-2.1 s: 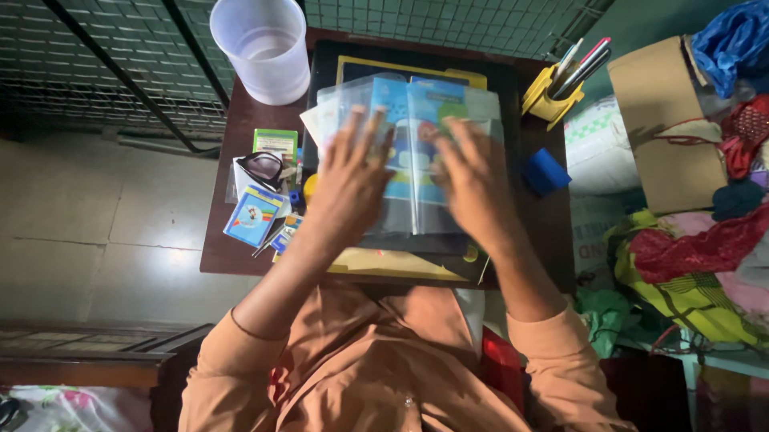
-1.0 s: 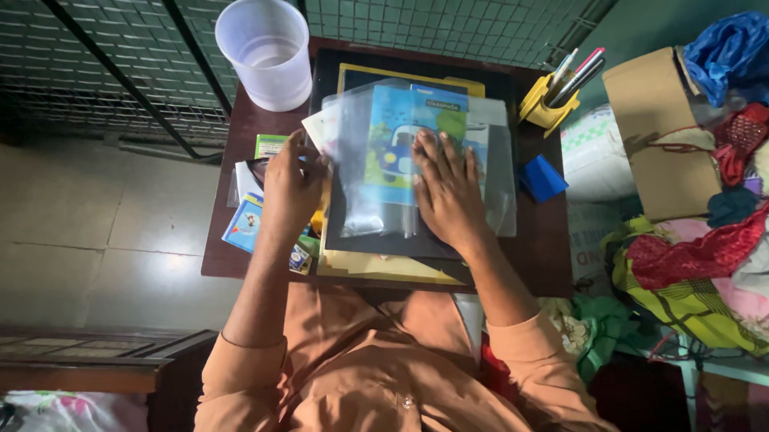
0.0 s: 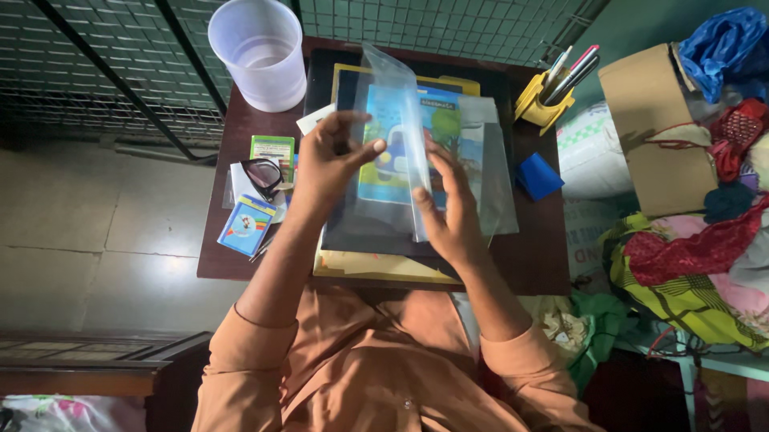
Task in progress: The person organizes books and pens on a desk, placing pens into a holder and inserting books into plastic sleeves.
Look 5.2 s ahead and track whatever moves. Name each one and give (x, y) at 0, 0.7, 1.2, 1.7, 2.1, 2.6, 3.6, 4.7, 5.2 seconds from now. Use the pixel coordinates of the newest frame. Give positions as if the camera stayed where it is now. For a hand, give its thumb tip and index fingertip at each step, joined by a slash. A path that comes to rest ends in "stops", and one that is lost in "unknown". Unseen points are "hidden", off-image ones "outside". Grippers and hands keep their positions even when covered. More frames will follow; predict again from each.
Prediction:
clear plastic sleeve: (427, 150) (418, 155) (400, 149) (399, 155) (403, 152) (411, 153) (416, 147) (423, 141) (417, 133)
left hand: (382, 145)/(364, 119) (395, 196)/(379, 221) (422, 226)/(429, 176) (413, 199)/(409, 195) (412, 175)/(408, 165) (441, 211)/(453, 187) (410, 178)/(381, 119) (410, 176)/(399, 122) (424, 202)/(418, 144)
right hand: (415, 187)/(427, 149) (483, 141)/(473, 117) (459, 176)/(443, 157) (476, 167)/(476, 150) (430, 190)/(430, 178) (405, 213)/(391, 166) (396, 198)/(390, 164) (390, 138)/(392, 94) (373, 157)/(384, 99)

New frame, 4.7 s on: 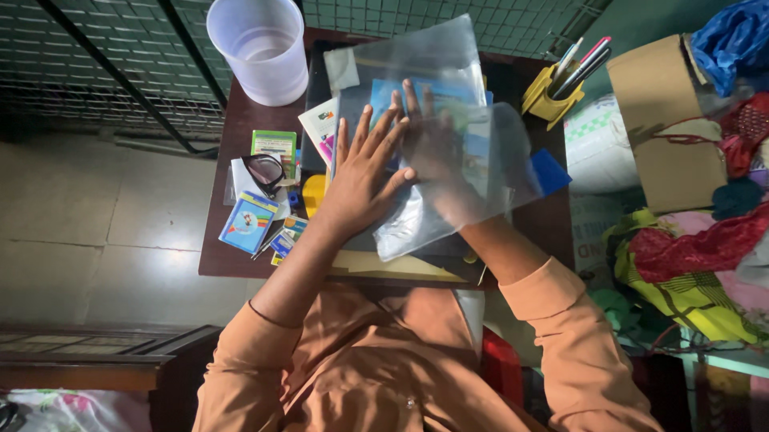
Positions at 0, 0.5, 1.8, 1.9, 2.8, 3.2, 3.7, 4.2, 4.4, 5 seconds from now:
clear plastic sleeve: (427, 138) (421, 129) (433, 118) (428, 116) (440, 57) (425, 58) (414, 71) (403, 101) (408, 101) (406, 64)
blue notebook with cartoon car: (421, 138) (421, 138) (421, 138) (421, 138) (421, 138) (433, 140) (451, 148) (613, 108) (538, 152) (444, 165)
Tourism Guidance book: (478, 144) (478, 144) (478, 144) (478, 144) (482, 151) (481, 147) (472, 203) (533, 208) (521, 244) (454, 234)
left hand: (414, 174)/(403, 119) (428, 200)/(422, 141) (424, 227)/(421, 162) (430, 231)/(434, 152) (382, 131)/(390, 104) (372, 128)/(384, 102) (390, 155)/(403, 99) (416, 159)/(405, 129) (403, 134)/(409, 111) (423, 169)/(442, 133)
right hand: (393, 135)/(395, 90) (376, 154)/(387, 95) (381, 124)/(402, 78) (380, 119)/(404, 73) (487, 160)/(487, 158) (447, 172)/(503, 140) (483, 172)/(491, 153) (591, 192)/(627, 166) (569, 204)/(574, 173) (472, 186)/(483, 166)

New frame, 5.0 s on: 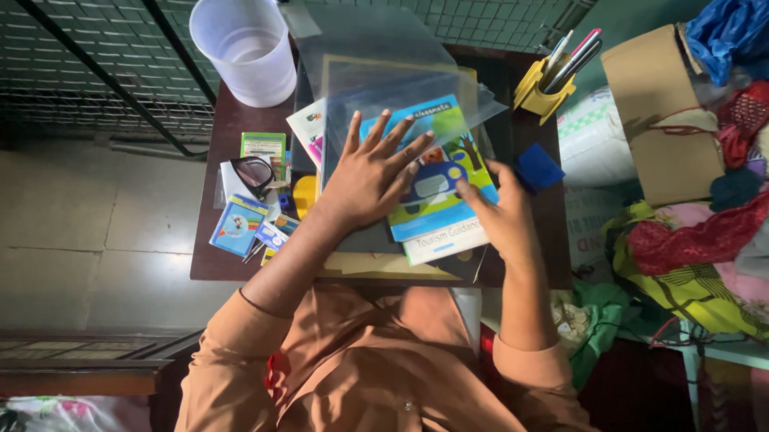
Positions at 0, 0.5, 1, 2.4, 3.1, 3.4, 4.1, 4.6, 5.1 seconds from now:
clear plastic sleeve: (384, 84) (384, 84) (384, 84) (405, 108) (395, 93) (391, 128) (386, 136) (403, 139) (397, 137)
blue notebook with cartoon car: (430, 166) (401, 145) (385, 107) (393, 120) (408, 169) (395, 177) (395, 168) (413, 168) (410, 167)
Tourism Guidance book: (445, 234) (427, 223) (475, 210) (422, 192) (386, 229) stops
left hand: (411, 169)/(430, 133) (425, 217)/(434, 154) (399, 165)/(404, 132) (402, 170)/(394, 147) (407, 192)/(409, 180) (411, 214)/(415, 190) (397, 216)/(420, 185) (400, 223)/(419, 176) (380, 213)/(394, 161)
right hand: (462, 185)/(473, 165) (450, 181)/(464, 155) (508, 209)/(519, 181) (443, 193)/(432, 181) (411, 217)/(412, 194) (404, 212)/(399, 176) (402, 209)/(391, 162) (397, 178)/(404, 134) (409, 194)/(390, 143)

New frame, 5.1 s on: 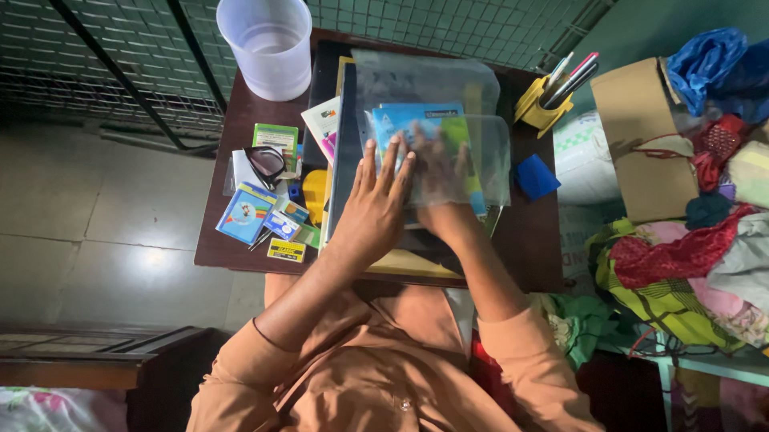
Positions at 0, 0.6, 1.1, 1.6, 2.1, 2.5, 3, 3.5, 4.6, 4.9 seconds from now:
clear plastic sleeve: (433, 130) (424, 123) (408, 110) (415, 109) (437, 124) (408, 131) (434, 132) (423, 151) stops
blue notebook with cartoon car: (425, 163) (430, 147) (419, 146) (415, 141) (432, 151) (416, 179) (432, 150) (424, 163) (405, 138) (404, 121)
left hand: (393, 207)/(413, 156) (394, 199)/(406, 155) (428, 195)/(427, 141) (422, 194)/(439, 156) (403, 178)/(399, 130) (358, 130)/(388, 97) (374, 153)/(398, 134) (367, 160)/(361, 106) (367, 165)/(354, 111) (368, 164)/(355, 111)
right hand: (419, 191)/(405, 139) (383, 170)/(396, 106) (390, 181)/(380, 128) (383, 167)/(375, 121) (395, 149)/(426, 93) (391, 174)/(386, 126) (403, 145)/(418, 94) (410, 189)/(394, 141) (397, 209)/(392, 155) (391, 187)/(385, 132)

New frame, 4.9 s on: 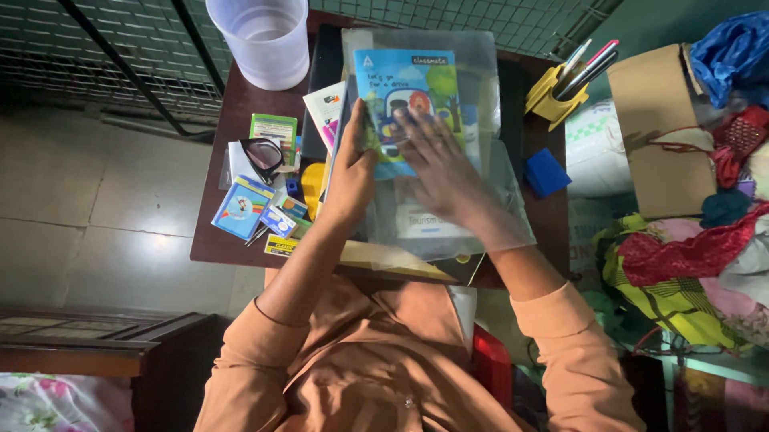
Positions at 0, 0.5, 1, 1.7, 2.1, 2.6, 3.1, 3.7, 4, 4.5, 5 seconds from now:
clear plastic sleeve: (430, 146) (436, 148) (429, 148) (432, 151) (432, 141) (429, 136) (419, 114) (414, 130) (411, 138) (407, 140) (422, 140)
blue notebook with cartoon car: (411, 112) (414, 102) (405, 98) (409, 96) (419, 91) (422, 85) (405, 67) (420, 83) stops
Tourism Guidance book: (433, 202) (433, 202) (433, 202) (433, 202) (433, 202) (433, 202) (466, 163) (638, 159) (493, 177) (517, 160) (570, 161)
left hand: (373, 156)/(360, 102) (374, 161)/(364, 105) (371, 158)/(356, 100) (374, 156)/(364, 99) (405, 158)/(402, 113) (432, 199)/(420, 144) (429, 177)/(408, 125) (426, 200)/(434, 163) (434, 240)/(440, 194) (419, 243)/(429, 206) (421, 200)/(412, 193)
right hand: (397, 179)/(391, 123) (394, 169)/(382, 134) (417, 159)/(418, 107) (445, 160)/(475, 111) (450, 166)/(475, 123) (485, 200)/(505, 171) (482, 217)/(488, 190) (670, 262)/(672, 212) (547, 188)/(543, 175) (553, 199)/(556, 182) (592, 202)/(583, 176)

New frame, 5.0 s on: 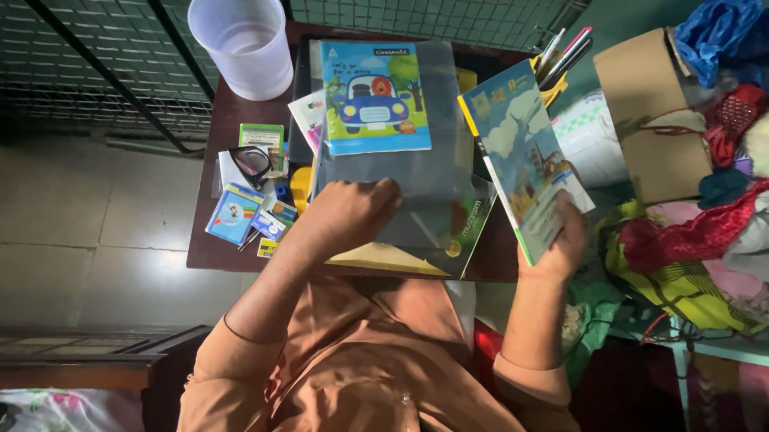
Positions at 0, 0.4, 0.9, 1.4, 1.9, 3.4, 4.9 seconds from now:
clear plastic sleeve: (390, 146) (391, 146) (390, 143) (384, 125) (390, 132) (404, 144) (404, 139)
blue notebook with cartoon car: (375, 97) (375, 97) (375, 97) (362, 83) (354, 81) (364, 79) (364, 79)
Tourism Guidance book: (524, 158) (519, 163) (505, 168) (474, 213) (454, 173) (384, 145) (374, 102)
left hand: (394, 206)/(385, 200) (408, 246)/(412, 209) (403, 195)/(384, 198) (399, 168)/(388, 165) (426, 208)/(428, 203) (407, 197)/(406, 151) (410, 221)/(396, 143)
right hand: (567, 197)/(557, 171) (564, 198)/(557, 164) (556, 198)/(546, 164) (535, 206)/(522, 179) (504, 196)/(510, 164) (412, 213)/(423, 163) (418, 164)/(429, 138)

